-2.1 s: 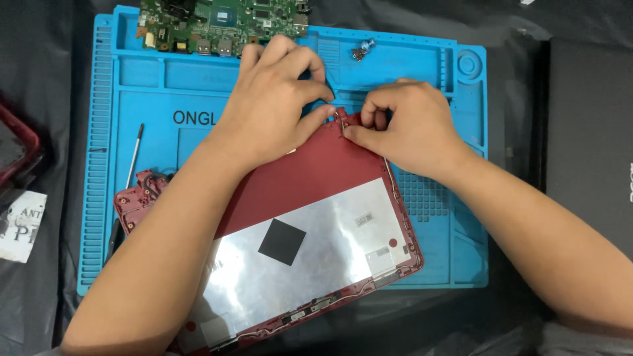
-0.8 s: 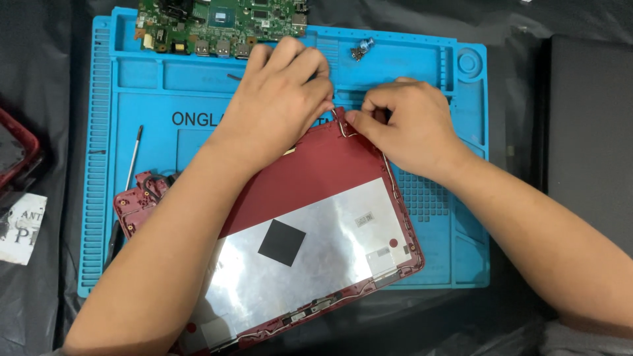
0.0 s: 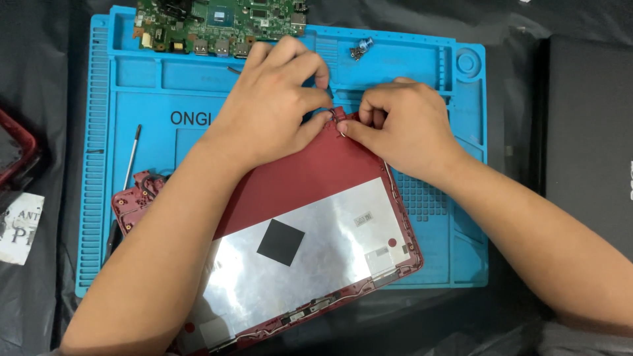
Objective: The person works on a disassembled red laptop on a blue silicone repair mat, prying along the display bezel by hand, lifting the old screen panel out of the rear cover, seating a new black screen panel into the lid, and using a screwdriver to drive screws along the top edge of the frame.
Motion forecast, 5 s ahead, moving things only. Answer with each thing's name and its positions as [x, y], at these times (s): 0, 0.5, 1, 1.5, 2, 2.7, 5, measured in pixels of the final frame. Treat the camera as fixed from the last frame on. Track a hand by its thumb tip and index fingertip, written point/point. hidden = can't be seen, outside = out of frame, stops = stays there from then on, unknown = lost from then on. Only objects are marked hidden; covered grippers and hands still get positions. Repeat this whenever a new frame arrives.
red laptop lid cover: [280, 225] [280, 226] [281, 226] [282, 226] [275, 229] [274, 235] [308, 160]
black and white antenna wires: [331, 111] [329, 111] [328, 113] [332, 115] [331, 110] [323, 106] [235, 72]
left hand: [321, 118]/[320, 111] [323, 109]/[316, 109] [323, 108]/[317, 108] [321, 120]/[312, 120] [319, 130]/[314, 123] [315, 134]/[311, 124] outside
right hand: [345, 129]/[373, 127] [342, 124]/[373, 131] [340, 124]/[373, 129] [340, 118]/[372, 127] [346, 134]/[336, 115] [342, 132]/[330, 113] [395, 78]/[392, 70]

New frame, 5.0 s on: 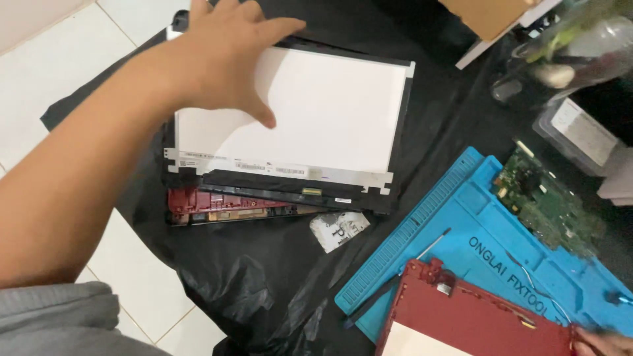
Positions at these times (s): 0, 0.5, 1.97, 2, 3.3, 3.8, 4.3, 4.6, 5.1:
red laptop lid cover: [467, 331] outside outside outside outside outside outside stops
LCD screen panel: [289, 119] [333, 147] outside outside [588, 326] [595, 303] [532, 225] [506, 200] [541, 231]
display cable with gold connector: [527, 323] [527, 323] [527, 323] [527, 323] [527, 323] [534, 320] [527, 305] [533, 303] [520, 294]
left hand: [261, 127]/[293, 31] [302, 122]/[303, 89] outside outside [497, 287]/[486, 279] [497, 274]/[487, 265] [478, 231]/[467, 203] [469, 218]/[455, 189] [482, 235]/[470, 207]
right hand: [578, 337]/[580, 328] [593, 335]/[600, 320] outside outside outside [543, 347]/[544, 333] [542, 324]/[548, 308] [550, 319]/[553, 311] [538, 317]/[542, 309]

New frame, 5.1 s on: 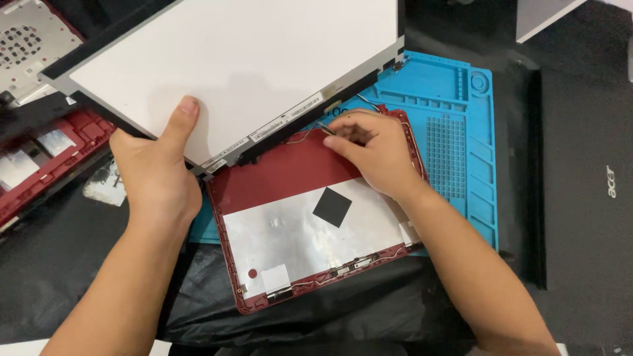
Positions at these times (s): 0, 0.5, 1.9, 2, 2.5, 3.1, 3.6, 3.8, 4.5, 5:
LCD screen panel: [247, 59] [245, 71] [238, 80] [235, 80] [249, 88] [261, 95] [243, 94] [249, 93] [260, 99] [274, 109]
left hand: [191, 102]/[173, 82] [193, 106]/[183, 89] [194, 119]/[186, 102] [196, 122]/[188, 106] [210, 140]/[198, 130] [216, 148]/[199, 136] [209, 138]/[192, 132] [214, 143]/[194, 135] [219, 152]/[201, 140] [226, 161]/[212, 146]
right hand: [331, 138]/[331, 129] [330, 127]/[330, 119] [335, 120]/[354, 126] [334, 119]/[353, 125] [335, 121]/[355, 125] [335, 120]/[357, 128] [335, 121]/[356, 129] [335, 122]/[357, 129] [334, 127]/[356, 131] [331, 126]/[357, 132]

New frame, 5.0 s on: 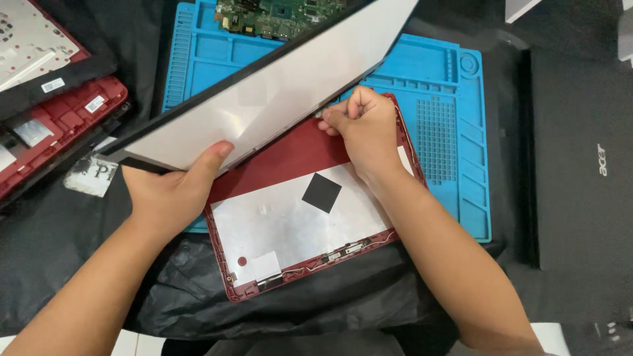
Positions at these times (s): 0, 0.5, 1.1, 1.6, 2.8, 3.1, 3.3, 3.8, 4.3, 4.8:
LCD screen panel: [269, 94] [237, 75] [259, 93] [232, 76] [243, 89] [228, 80] [215, 75] [211, 76] [206, 78] [206, 80]
display cable with gold connector: [320, 114] [323, 109] [325, 113] [324, 108] [326, 110] [325, 107] [324, 103] [321, 102] stops
left hand: [222, 146]/[207, 130] [202, 127]/[185, 123] [221, 147]/[203, 133] [202, 124]/[182, 119] [216, 141]/[186, 121] [201, 125]/[173, 112] [189, 119]/[166, 107] [180, 117]/[158, 98] [177, 116]/[156, 98] [180, 120]/[154, 100]
right hand: [326, 112]/[352, 118] [328, 111]/[354, 117] [328, 113]/[356, 122] [329, 113]/[341, 111] [330, 107]/[358, 119] [330, 108]/[351, 112] [327, 107]/[331, 106] [325, 109]/[327, 109] [327, 112]/[333, 103] [328, 108]/[348, 103]

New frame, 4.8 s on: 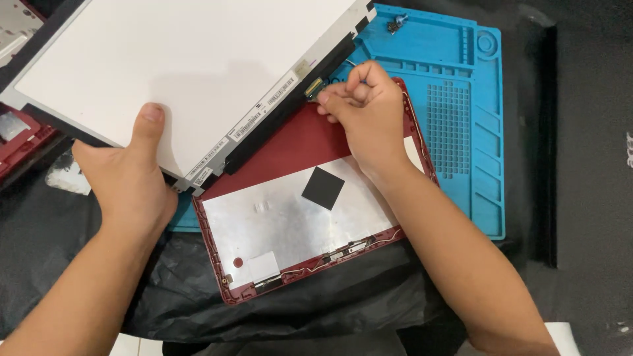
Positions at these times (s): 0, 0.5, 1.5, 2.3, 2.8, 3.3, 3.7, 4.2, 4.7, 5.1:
LCD screen panel: [186, 61] [184, 65] [183, 74] [178, 78] [178, 91] [179, 94] [195, 110] [215, 116] [238, 138] [218, 117]
left hand: [156, 107]/[128, 84] [161, 111]/[131, 96] [171, 126]/[134, 112] [171, 129]/[140, 116] [180, 146]/[155, 134] [178, 155]/[157, 141] [193, 174]/[177, 164] [203, 186]/[198, 178] [219, 199]/[210, 174] [208, 184]/[201, 168]
right hand: [325, 94]/[347, 88] [325, 93]/[350, 96] [326, 95]/[332, 87] [321, 90]/[316, 97] [321, 89]/[316, 98] [323, 89]/[316, 96] [327, 91]/[319, 100] [327, 91]/[320, 97] [326, 93]/[319, 101] [325, 91]/[317, 95]

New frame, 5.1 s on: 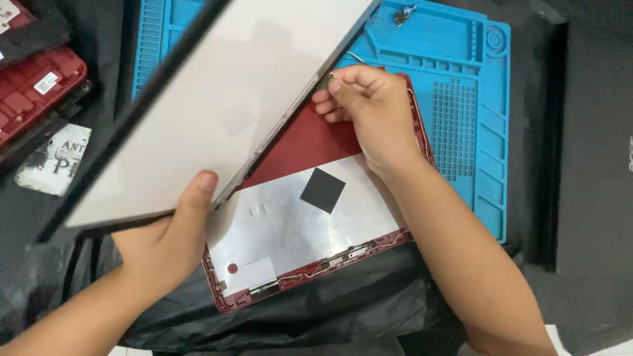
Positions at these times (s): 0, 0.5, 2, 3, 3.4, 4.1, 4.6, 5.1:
LCD screen panel: [220, 107] [183, 93] [178, 103] [189, 114] [191, 114] [199, 97] [300, 113] [340, 154]
left hand: [209, 179]/[201, 162] [184, 159]/[166, 139] [183, 167]/[170, 149] [203, 184]/[192, 176] [204, 183]/[195, 176] [197, 162]/[180, 146] [240, 173]/[229, 160] [253, 210]/[247, 173]
right hand: [334, 81]/[325, 85] [334, 83]/[325, 91] [331, 85]/[323, 95] [329, 84]/[322, 94] [329, 83]/[323, 93] [379, 71]/[364, 63] [489, 5]/[430, 31] [492, 22]/[461, 55]

